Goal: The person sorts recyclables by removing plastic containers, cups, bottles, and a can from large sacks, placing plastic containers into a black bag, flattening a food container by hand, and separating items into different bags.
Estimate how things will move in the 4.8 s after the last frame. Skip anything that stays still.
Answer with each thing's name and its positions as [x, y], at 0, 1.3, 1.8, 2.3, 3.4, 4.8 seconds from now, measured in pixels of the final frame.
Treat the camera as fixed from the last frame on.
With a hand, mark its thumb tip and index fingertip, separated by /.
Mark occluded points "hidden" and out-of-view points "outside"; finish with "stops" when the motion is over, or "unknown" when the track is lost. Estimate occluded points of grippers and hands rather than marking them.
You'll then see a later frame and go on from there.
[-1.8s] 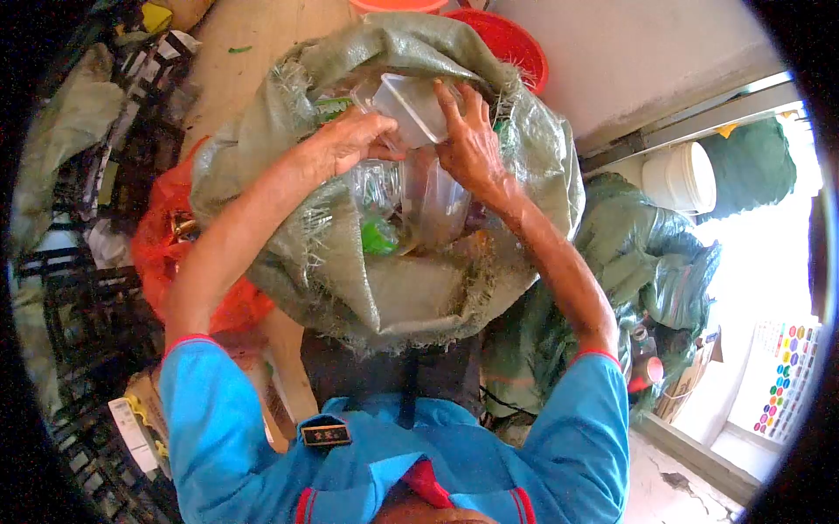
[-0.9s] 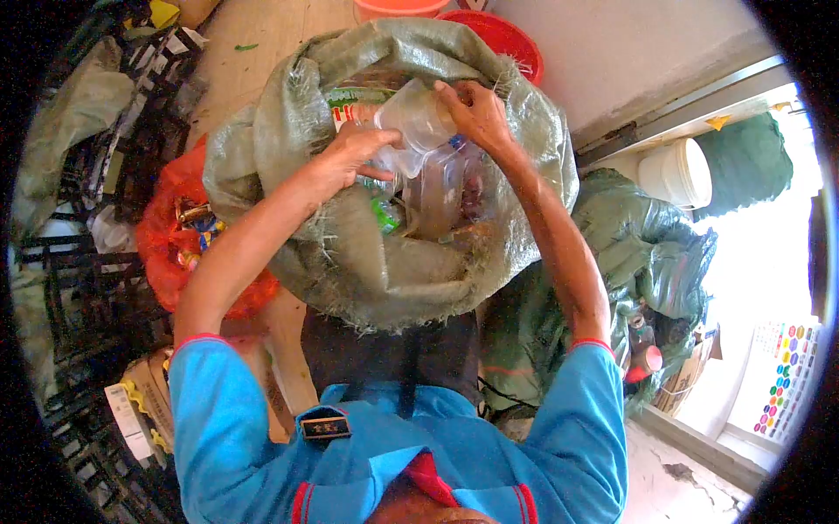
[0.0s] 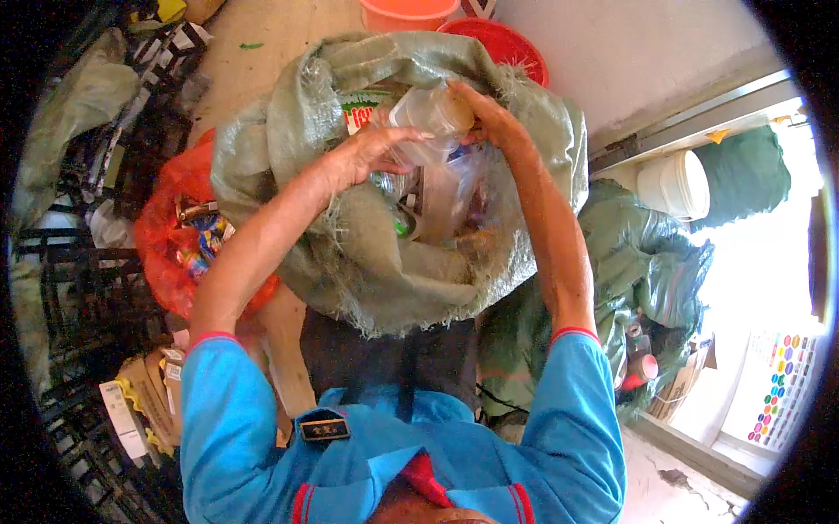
stack of clear plastic containers and cups: [430, 122] [273, 384] outside outside outside outside
left hand: [424, 133]/[421, 134] [336, 509]/[286, 439] outside outside outside outside
right hand: [452, 91]/[444, 97] [243, 327]/[268, 251] outside outside outside/[214, 522] outside

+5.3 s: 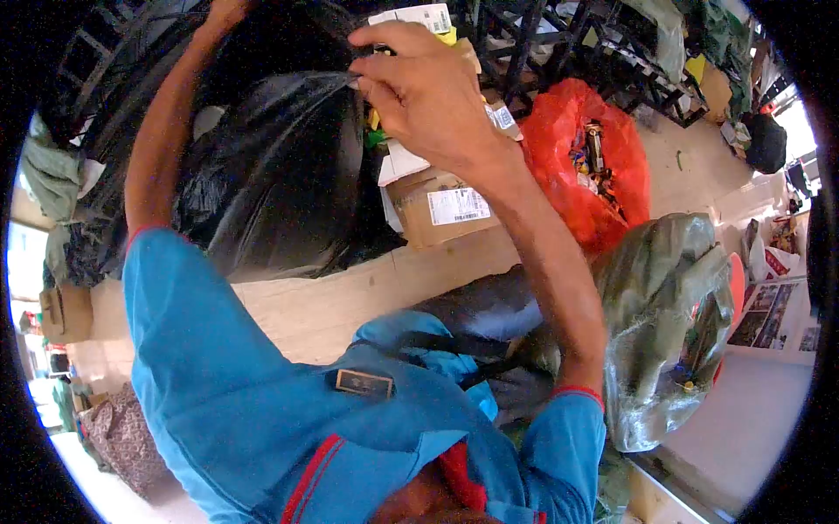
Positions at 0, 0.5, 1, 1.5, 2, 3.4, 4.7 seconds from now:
frayed olive woven sack: [662, 327] [662, 327] [662, 327] [662, 327] [661, 355] stops
black plastic bag: [278, 151] [296, 148] [581, 396] stops
small pale orange bottle: hidden hidden hidden hidden [626, 371] outside hidden
clear bottle with red label: hidden hidden hidden hidden hidden [698, 345] [657, 472]
left hand: [255, 5]/outside [281, 122]/[272, 110] [206, 186]/[204, 153] [485, 192]/[475, 161] [628, 353]/[633, 339] [657, 291]/[671, 296] [632, 451]/[664, 429]
right hand: [364, 79]/[361, 69] [409, 99]/[407, 88] [484, 152]/[483, 133] [657, 373]/[662, 372] [613, 395]/[624, 394] outside [621, 475]/[658, 472]

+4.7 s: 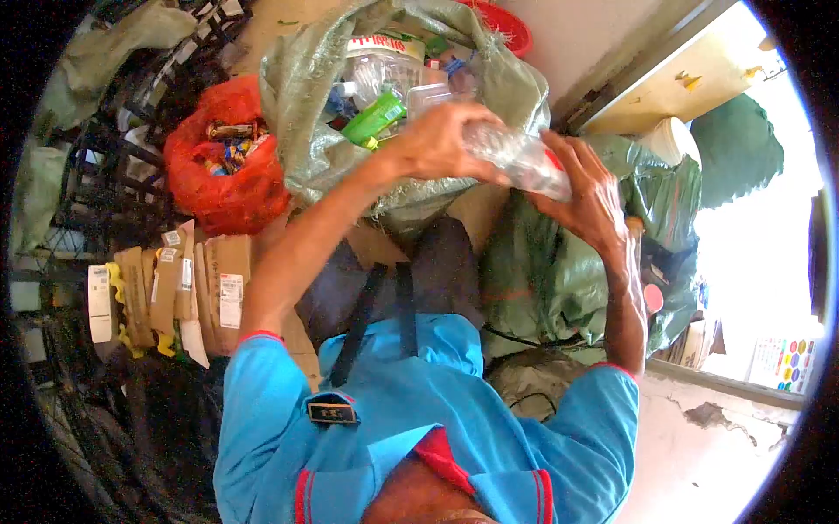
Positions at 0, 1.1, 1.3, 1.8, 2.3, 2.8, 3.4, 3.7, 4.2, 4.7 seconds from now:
clear bottle with red label: [519, 160] [632, 225] stops
bottle with bright green label and green cap: [375, 118] [555, 150] [574, 196] [658, 275] [639, 262] stops
light green bottle with yellow-green cap: [388, 149] [388, 149] [388, 149] [388, 149] [395, 154] [401, 115] [677, 231] [651, 246] [639, 268] [647, 257]
clear bottle with blue label and cap: [336, 102] [336, 102] [336, 102] [336, 102] [336, 102] [336, 102] [336, 102] [336, 102] [337, 104] [436, 105]
left hand: [495, 181]/[494, 118] [545, 166]/[565, 124] [576, 215]/[608, 180] [380, 154]/[363, 141] [358, 161]/[373, 142] [387, 107]/[378, 90] [402, 110]/[394, 93] [326, 110]/[331, 95] [304, 103]/[304, 100] [382, 105]/[382, 99]
right hand: [547, 190]/[561, 133] [569, 182]/[595, 141] [600, 226]/[624, 197] [658, 284]/[677, 286] [653, 256]/[672, 254] [617, 207]/[630, 191] [650, 234]/[675, 240] [638, 248]/[647, 264] [654, 244]/[669, 242] [576, 197]/[583, 174]

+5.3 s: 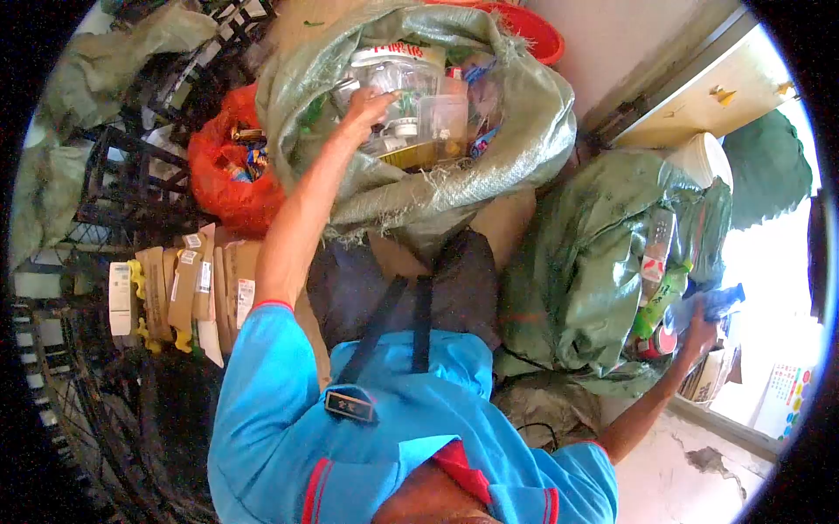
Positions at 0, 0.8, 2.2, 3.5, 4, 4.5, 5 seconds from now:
dark green woven sack: [613, 269] [613, 269] [621, 288] [655, 250] [618, 266] stops
clear bottle with blue label and cap: [705, 305] [661, 325] [673, 335] hidden hidden hidden hidden
large clear water jug with white handle: [399, 84] [397, 63] [738, 356] [665, 227] hidden hidden hidden
clear stained food container: [443, 123] [443, 123] [443, 123] [443, 123] [443, 123] [443, 123] [439, 142]
left hand: [400, 96]/[388, 97] [413, 79]/[401, 80] [619, 244]/[604, 208] [674, 127]/[672, 135] [532, 124]/[523, 112] [421, 181]/[412, 155] [441, 171]/[420, 139]
right hand: [692, 293]/[703, 299] [674, 302]/[694, 317] [712, 366]/[731, 379] [676, 250]/[690, 241] [691, 287]/[700, 278] [444, 115]/[477, 93] [435, 116]/[466, 91]

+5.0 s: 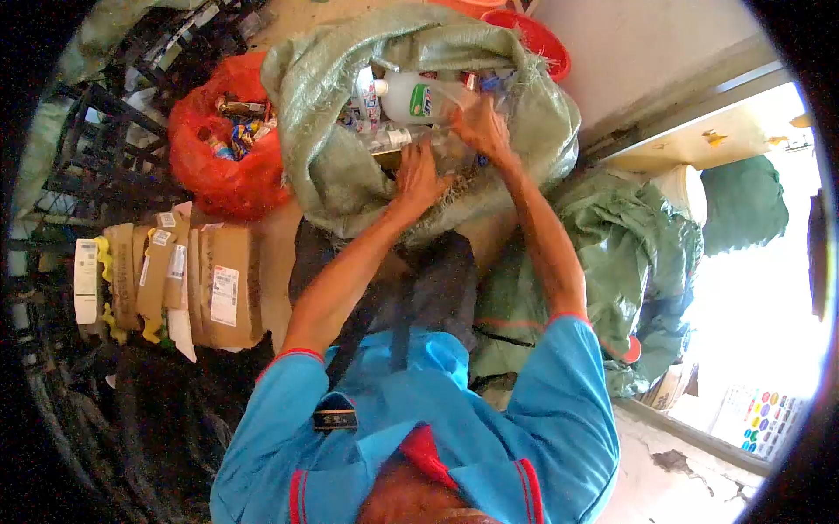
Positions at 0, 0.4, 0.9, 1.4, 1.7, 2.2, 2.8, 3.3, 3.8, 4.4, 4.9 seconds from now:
clear stained food container: [454, 147] [486, 140] [477, 137] [470, 196] [462, 205] [421, 191] [322, 232] [329, 254] [348, 244] [353, 217] [365, 215]
shallow clear plastic tray: hidden [453, 183] [435, 181] [428, 174] [430, 210] [414, 195] [323, 231] [331, 255] [347, 249] [360, 224] [374, 223]
white detergent jug with green label: [419, 98] [419, 98] [419, 98] [419, 98] [419, 98] [419, 98] [410, 97] [433, 105] [478, 125] [680, 305] [631, 296]
left hand: [448, 175]/[431, 140] [440, 205]/[446, 188] [417, 211]/[431, 204] [407, 218]/[415, 206] [412, 234]/[424, 216] [401, 202]/[413, 186] [310, 249]/[318, 227] [318, 270]/[326, 264] [333, 266]/[347, 246] [342, 238]/[356, 222] [355, 231]/[363, 215]
right hand: [450, 118]/[483, 98] [511, 152]/[529, 138] [510, 151]/[502, 153] [495, 173]/[482, 178] [474, 180]/[460, 186] [436, 160]/[432, 156] [399, 70]/[422, 69] [386, 85]/[428, 66] [483, 107]/[488, 85] [680, 344]/[690, 337] [641, 317]/[635, 307]

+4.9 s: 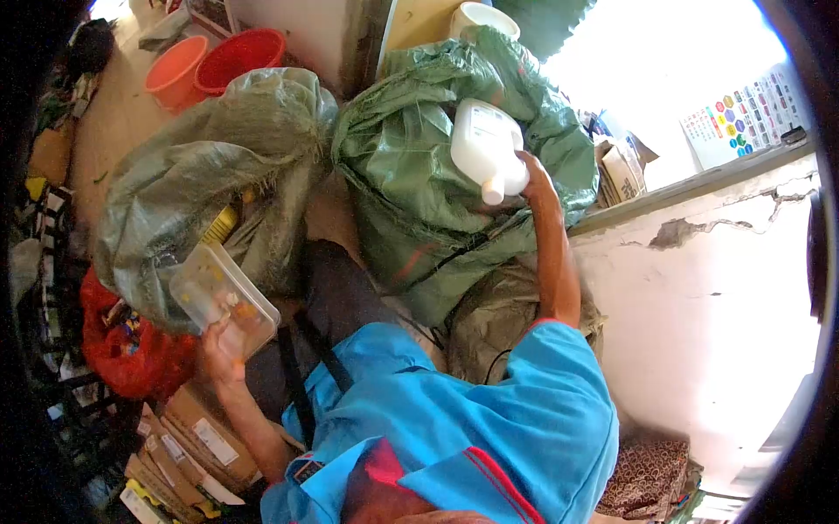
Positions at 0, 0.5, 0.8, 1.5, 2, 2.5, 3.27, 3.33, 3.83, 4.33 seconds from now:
frayed olive woven sack: [216, 194] [216, 194] [216, 194] [241, 186] [225, 194] [232, 181] [242, 186] [247, 183] [200, 238] [220, 262]
clear stained food container: [224, 301] [211, 311] [185, 366] hidden hidden hidden hidden hidden hidden hidden
shallow clear plastic tray: [224, 304] [213, 313] [187, 366] hidden hidden hidden hidden hidden hidden hidden
white detergent jug with green label: [488, 145] [482, 126] stops
left hand: [215, 322]/[216, 305] [208, 337]/[209, 314] [184, 379]/[181, 358] unknown
right hand: [513, 151]/[502, 149] [505, 129]/[496, 128] [463, 110]/[457, 110] [214, 165]/[218, 157] [232, 212]/[235, 197] [173, 107]/[173, 80] [301, 123]/[304, 111] [297, 123]/[300, 111] [122, 179]/[134, 166] outside

